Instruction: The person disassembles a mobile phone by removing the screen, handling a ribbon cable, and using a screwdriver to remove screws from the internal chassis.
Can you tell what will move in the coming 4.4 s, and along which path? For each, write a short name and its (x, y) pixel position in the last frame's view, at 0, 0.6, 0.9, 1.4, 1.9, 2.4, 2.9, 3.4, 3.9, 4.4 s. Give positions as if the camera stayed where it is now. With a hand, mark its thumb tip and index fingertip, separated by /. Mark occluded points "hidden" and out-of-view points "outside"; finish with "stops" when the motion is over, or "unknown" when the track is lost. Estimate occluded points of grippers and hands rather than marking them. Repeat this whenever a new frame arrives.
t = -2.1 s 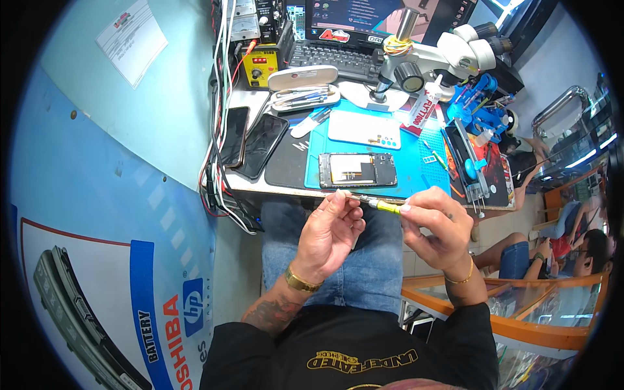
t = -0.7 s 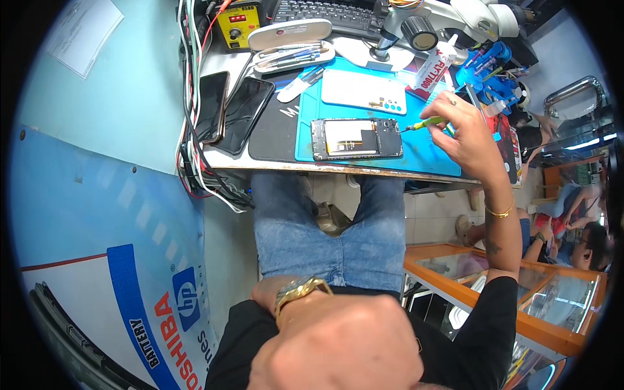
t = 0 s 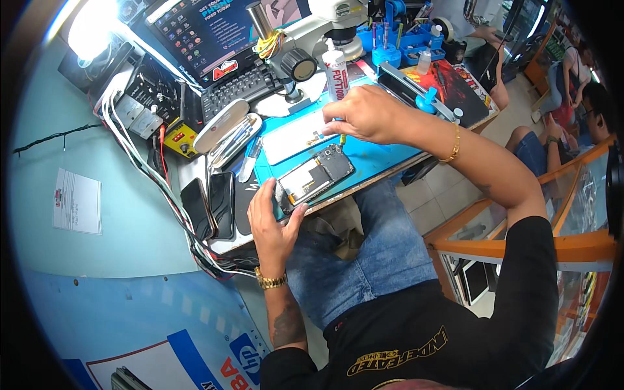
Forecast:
yellow-green precision screwdriver: (343, 135) (340, 134) (342, 129) (341, 131) (352, 200) (344, 214) (332, 218) (327, 212) stops
right hand: (334, 129)/(337, 124) (327, 133)/(331, 122) (328, 129)/(323, 120) (335, 126)/(338, 122) (354, 188)/(349, 183) (352, 206)/(345, 199) (340, 213)/(340, 209) (335, 208)/(333, 201) (333, 210)/(333, 203) (337, 207)/(337, 202)

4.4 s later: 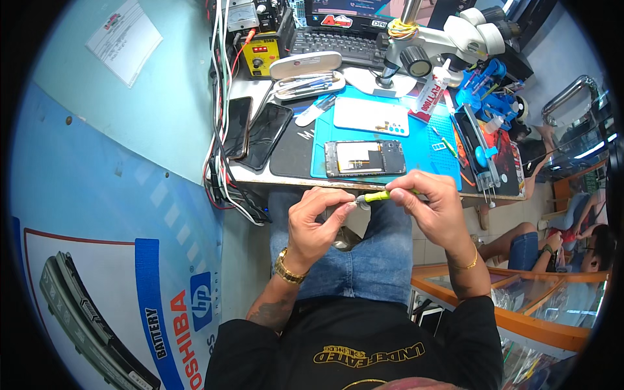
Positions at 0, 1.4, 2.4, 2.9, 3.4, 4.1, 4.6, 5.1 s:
yellow-green precision screwdriver: (383, 195) (374, 198) (373, 196) (370, 194) (376, 179) (347, 166) (338, 167) (335, 163)
left hand: (348, 204)/(348, 196) (334, 196)/(340, 198) (327, 188)/(333, 197) (320, 183)/(331, 192) (323, 188)/(335, 183) (375, 199)/(336, 163) (371, 197)/(337, 168) (370, 198)/(341, 167)
right hand: (393, 194)/(393, 190) (384, 197)/(381, 193) (384, 197)/(384, 191) (382, 200)/(385, 193) (393, 187)/(393, 178) (356, 173)/(357, 163) (347, 161)/(342, 153) (341, 156)/(330, 140)

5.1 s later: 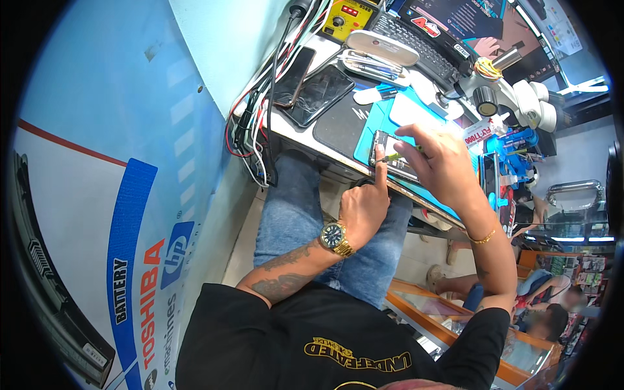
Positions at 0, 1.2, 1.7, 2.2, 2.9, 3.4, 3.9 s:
yellow-green precision screwdriver: (394, 156) (397, 159) (425, 164) (419, 194) (420, 179) (417, 174) (420, 171)
left hand: (387, 199)/(374, 159) (383, 196)/(374, 155) (381, 170)/(388, 150) (379, 196)/(383, 189) (374, 159)/(381, 164) (360, 146)/(372, 155) (357, 141)/(370, 148)
right hand: (402, 152)/(399, 132) (401, 155)/(398, 139) (437, 160)/(433, 158) (428, 191)/(427, 188) (431, 177)/(426, 178) (426, 176)/(427, 174) (421, 183)/(431, 178)

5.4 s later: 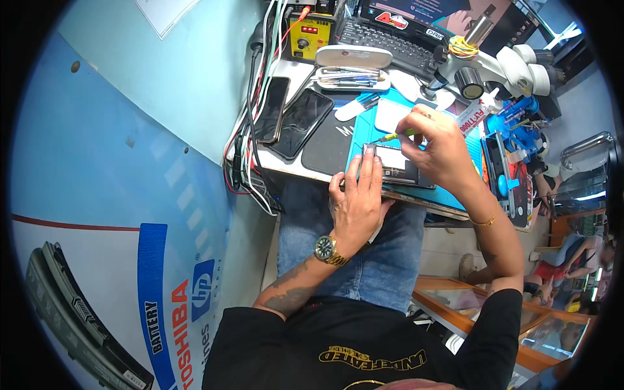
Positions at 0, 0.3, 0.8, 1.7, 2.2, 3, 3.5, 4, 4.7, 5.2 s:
yellow-green precision screwdriver: (396, 136) (393, 136) (387, 130) (379, 129) (382, 124) (392, 128) (412, 166) (395, 173) (409, 156) (407, 157)
left hand: (392, 202)/(376, 160) (384, 198)/(377, 159) (384, 199)/(377, 161) (377, 198)/(371, 158) (379, 197)/(370, 157) (344, 172)/(340, 138) (366, 180)/(370, 165) (348, 179)/(351, 173) (352, 163)/(353, 155) (351, 153)/(361, 153)
right hand: (402, 139)/(405, 133) (399, 140)/(402, 133) (386, 132)/(385, 118) (374, 119)/(369, 106) (376, 117)/(374, 111) (394, 125)/(392, 118) (413, 159)/(411, 151) (397, 169)/(395, 158) (415, 148)/(408, 144) (412, 157)/(411, 147)

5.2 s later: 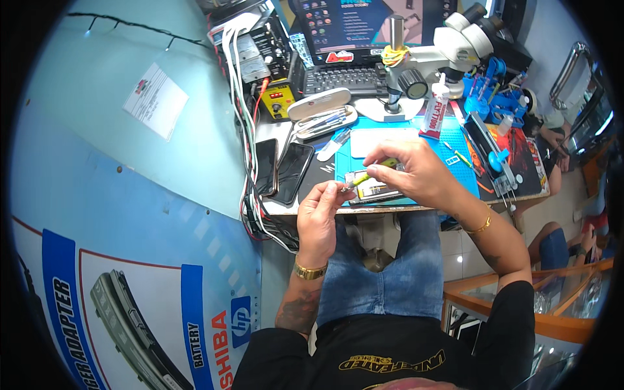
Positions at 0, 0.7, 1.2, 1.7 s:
yellow-green precision screwdriver: (366, 175) (368, 175) (371, 158) (364, 159)
left hand: (328, 186)/(338, 183) (326, 188)/(337, 185) (355, 198)/(342, 177) (386, 216)/(362, 182)
right hand: (368, 173)/(368, 165) (379, 176)/(379, 171) (381, 161)/(379, 153) (370, 160)/(369, 152)

